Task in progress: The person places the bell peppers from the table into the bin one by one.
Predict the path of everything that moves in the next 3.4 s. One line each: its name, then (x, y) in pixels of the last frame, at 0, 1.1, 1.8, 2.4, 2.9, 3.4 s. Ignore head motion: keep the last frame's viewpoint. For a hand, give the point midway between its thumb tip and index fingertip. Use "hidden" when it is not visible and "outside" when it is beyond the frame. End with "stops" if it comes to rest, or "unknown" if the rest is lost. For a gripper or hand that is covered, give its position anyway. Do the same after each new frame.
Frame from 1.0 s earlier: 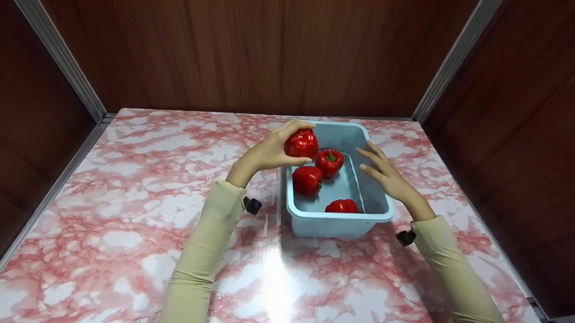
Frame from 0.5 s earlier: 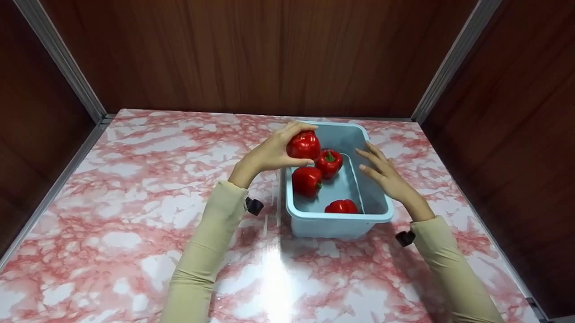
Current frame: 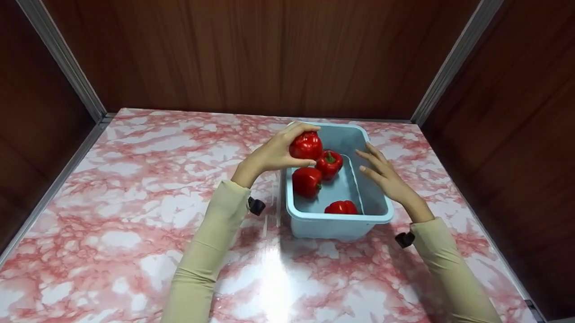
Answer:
red bell pepper: (306, 146) (310, 161) stops

